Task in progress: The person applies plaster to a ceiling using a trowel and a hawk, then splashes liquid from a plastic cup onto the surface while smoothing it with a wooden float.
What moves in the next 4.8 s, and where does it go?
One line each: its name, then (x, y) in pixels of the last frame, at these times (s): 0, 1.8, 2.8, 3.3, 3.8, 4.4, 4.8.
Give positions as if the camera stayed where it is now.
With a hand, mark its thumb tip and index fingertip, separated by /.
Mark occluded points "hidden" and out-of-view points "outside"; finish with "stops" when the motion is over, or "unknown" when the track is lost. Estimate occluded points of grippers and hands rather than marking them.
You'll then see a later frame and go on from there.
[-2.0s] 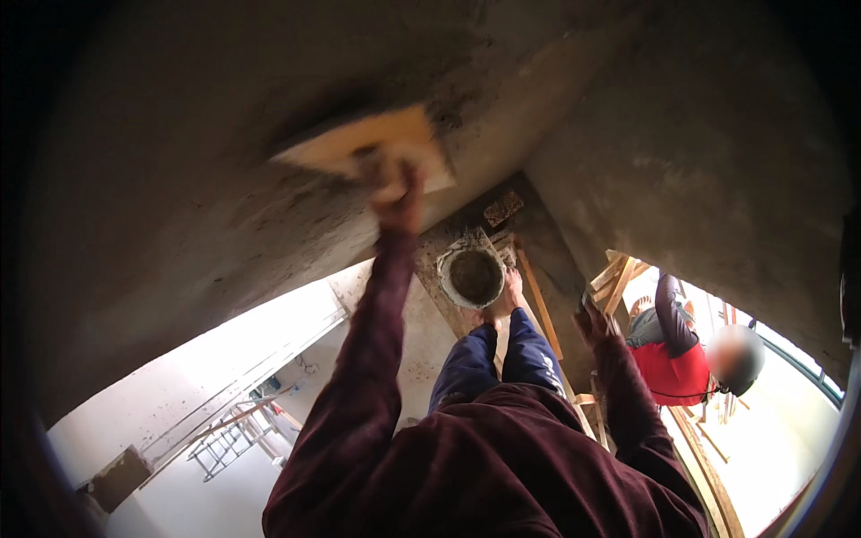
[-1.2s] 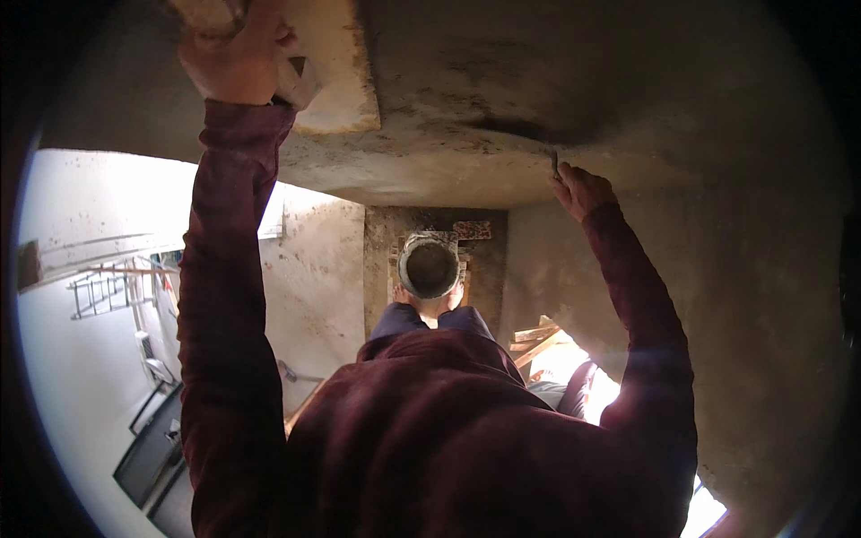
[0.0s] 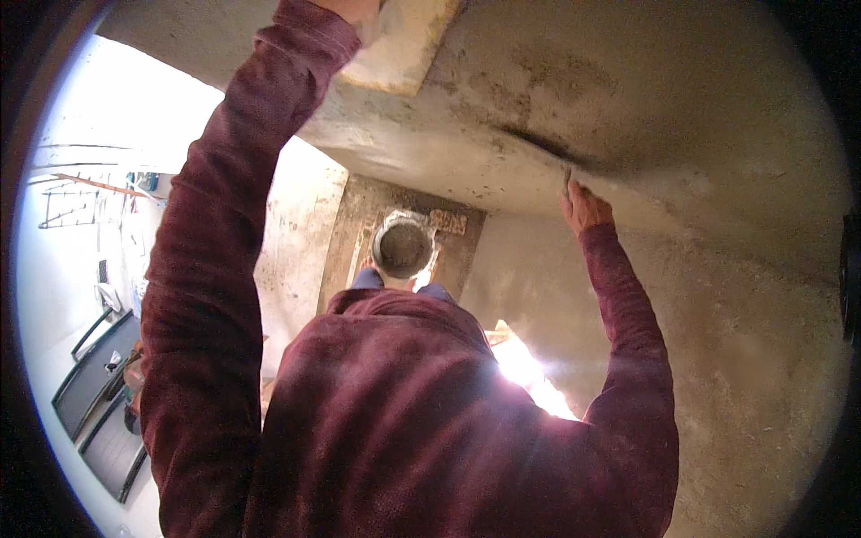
yellow wooden float: (397, 40) (473, 54) (504, 153) (504, 91) (499, 46) (575, 63) (571, 131)
pointed metal trowel: (545, 155) (484, 305) (455, 328) (461, 317) (465, 334) (465, 348) (462, 334)
left hand: outside (494, 111)/(482, 88) (508, 177)/(503, 157) (512, 147)/(510, 140) (510, 78)/(500, 41) (573, 109)/(569, 99) (578, 172)/(575, 155)
right hand: (562, 192)/(573, 182) (474, 327)/(474, 330) (442, 348)/(442, 352) (447, 334)/(443, 339) (448, 353)/(445, 359) (453, 360)/(451, 366) (447, 350)/(447, 354)

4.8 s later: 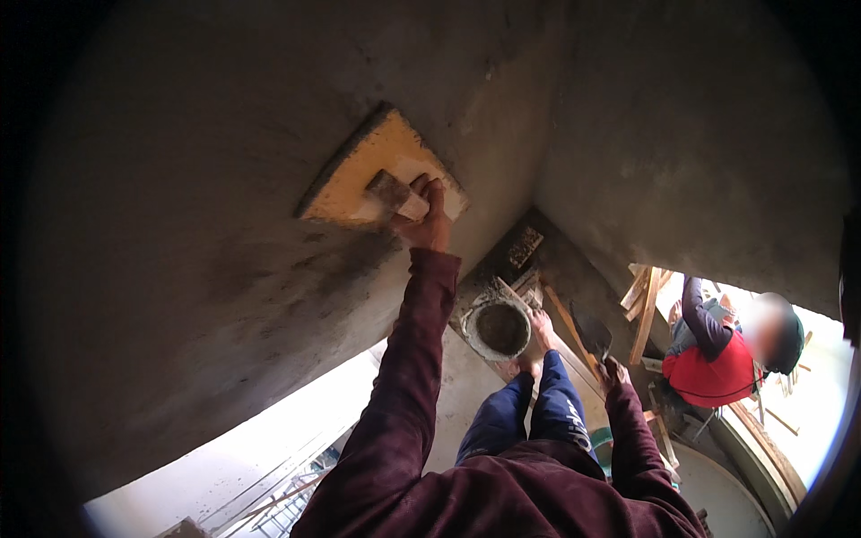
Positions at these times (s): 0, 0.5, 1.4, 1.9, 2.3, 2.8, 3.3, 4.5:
yellow wooden float: (381, 178) (405, 186) (347, 252) (335, 285) (330, 396) (385, 461) (409, 469) (324, 399)
pointed metal trowel: (596, 339) (612, 330) (629, 316) (593, 329) (563, 408) (502, 341) (392, 247) (381, 227)
left hand: (434, 179)/(416, 174) (446, 199)/(430, 189) (382, 250)/(345, 256) (360, 282)/(341, 282) (348, 389)/(341, 381) (392, 459)/(392, 459) (413, 470)/(417, 470) (335, 424)/(335, 397)
right hand: (597, 366)/(604, 365) (615, 356)/(622, 358) (639, 346)/(646, 347) (605, 357)/(615, 356) (591, 442)/(592, 417) (504, 362)/(514, 345) (430, 251)/(430, 238) (406, 249)/(416, 233)

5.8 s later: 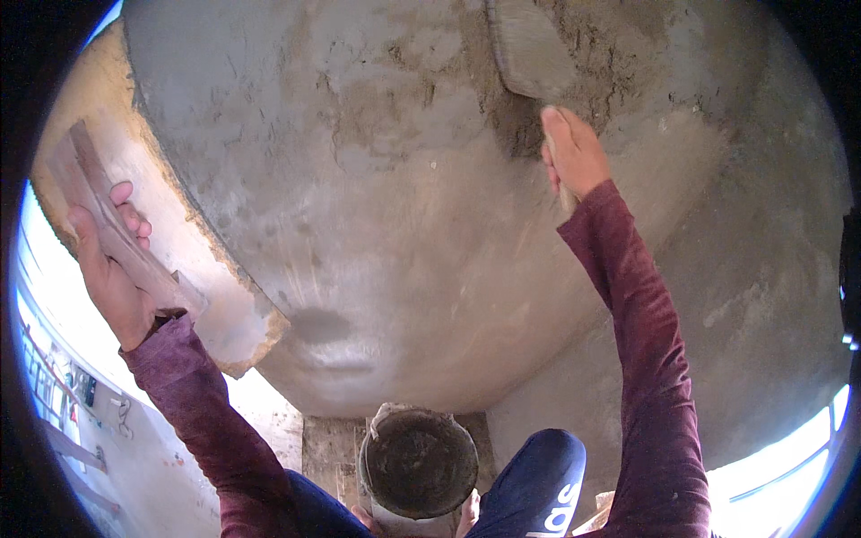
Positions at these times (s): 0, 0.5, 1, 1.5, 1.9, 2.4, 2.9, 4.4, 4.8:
pointed metal trowel: (535, 67) (507, 63) (500, 69) (466, 88) (495, 43) (470, 111) (483, 134) (488, 30) (487, 68)
left hand: (79, 214)/(124, 185) (88, 220)/(130, 193) (88, 217)/(130, 195) (87, 213)/(136, 200) (90, 214)/(135, 203) (93, 208)/(135, 196) (94, 202)/(136, 192) (90, 206)/(135, 198) (88, 211)/(127, 203)
right hand: (553, 116)/(551, 144) (516, 115)/(516, 136) (509, 119)/(515, 126) (491, 129)/(503, 139) (514, 95)/(519, 116) (496, 156)/(507, 155) (511, 170)/(522, 168) (509, 83)/(511, 106) (507, 103)/(512, 115)

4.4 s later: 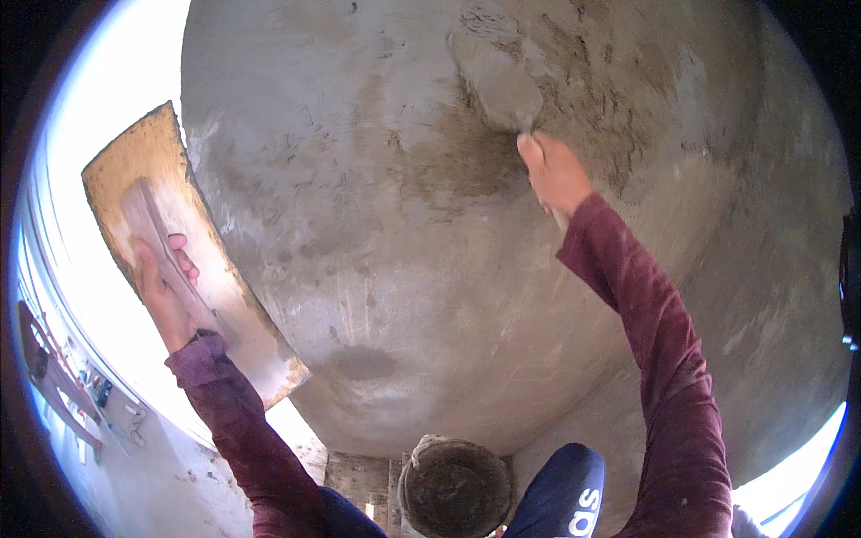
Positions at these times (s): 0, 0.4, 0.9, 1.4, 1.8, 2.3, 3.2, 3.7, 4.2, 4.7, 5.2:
pointed metal trowel: (504, 91) (508, 127) (521, 110) (494, 138) (491, 115) (444, 126) (462, 123) (486, 108) (467, 177) (458, 238) (501, 99)
right hand: (526, 146)/(530, 166) (527, 162)/(533, 172) (534, 152)/(538, 167) (526, 155)/(536, 166) (517, 146)/(524, 164) (470, 161)/(483, 170) (490, 180)/(503, 174) (511, 178)/(519, 176) (504, 217)/(516, 213) (498, 258)/(512, 250) (542, 157)/(547, 164)

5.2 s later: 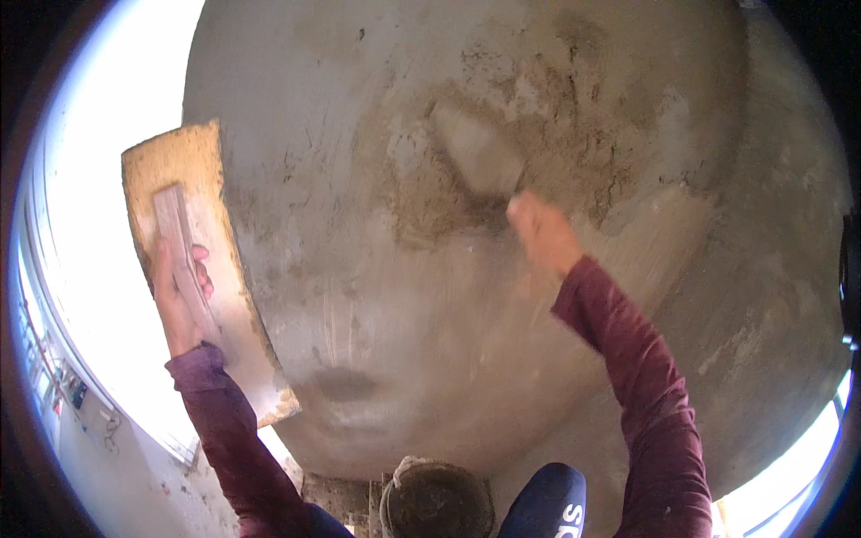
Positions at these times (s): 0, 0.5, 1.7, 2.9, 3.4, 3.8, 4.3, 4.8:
yellow wooden float: (202, 269) (200, 269) (198, 271) (198, 266) (234, 255) (311, 231) (260, 221) (312, 235)
pointed metal trowel: (484, 155) (475, 103) (475, 82) (451, 115) (403, 234) (407, 308) (441, 379) (471, 350)
left hand: (162, 241)/(198, 246) (162, 246)/(201, 254) (166, 248)/(196, 254) (157, 247)/(195, 254) (199, 243)/(240, 238) (335, 278)/(339, 265) (202, 298)/(248, 236) (232, 278)/(307, 275)
right hand: (516, 206)/(522, 212) (514, 130)/(524, 140) (513, 113)/(523, 128) (474, 160)/(490, 166) (431, 305)/(443, 289) (409, 369)/(420, 339) (473, 383)/(443, 402) (528, 339)/(496, 377)

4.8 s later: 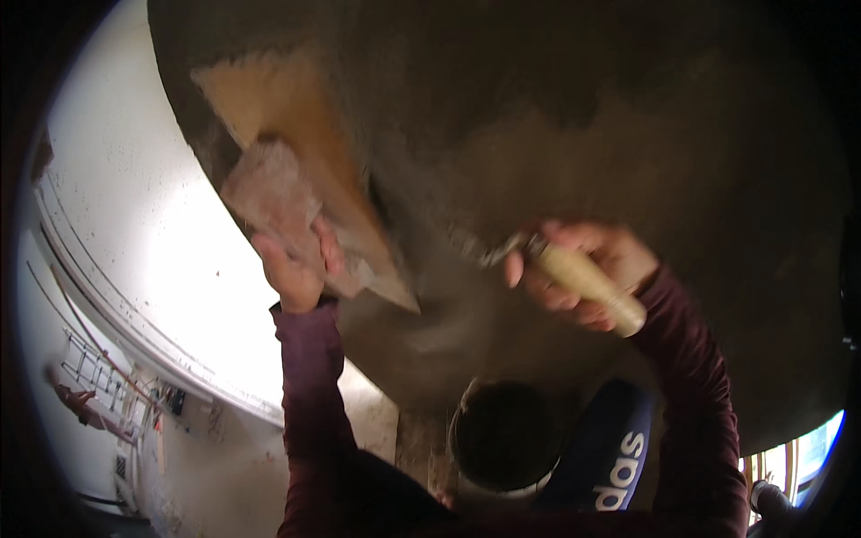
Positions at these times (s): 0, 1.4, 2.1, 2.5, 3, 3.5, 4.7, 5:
yellow wooden float: (299, 175) (392, 65) (388, 26) (454, 110) (478, 44) outside (331, 46) outside
pointed metal trowel: (491, 249) (630, 285) (591, 286) (598, 263) (612, 266) (608, 266) (575, 262) (594, 266)
left hand: (234, 239)/(310, 212) outside outside/(387, 0) (461, 116)/(449, 112) (493, 21)/(482, 39) outside (310, 8)/(329, 29) outside
right hand: (555, 227)/(525, 277) (651, 292)/(626, 297) (602, 307)/(585, 310) (598, 305)/(582, 308) (615, 312)/(596, 313) (605, 317)/(592, 312) (582, 332)/(568, 335) (573, 359)/(586, 326)

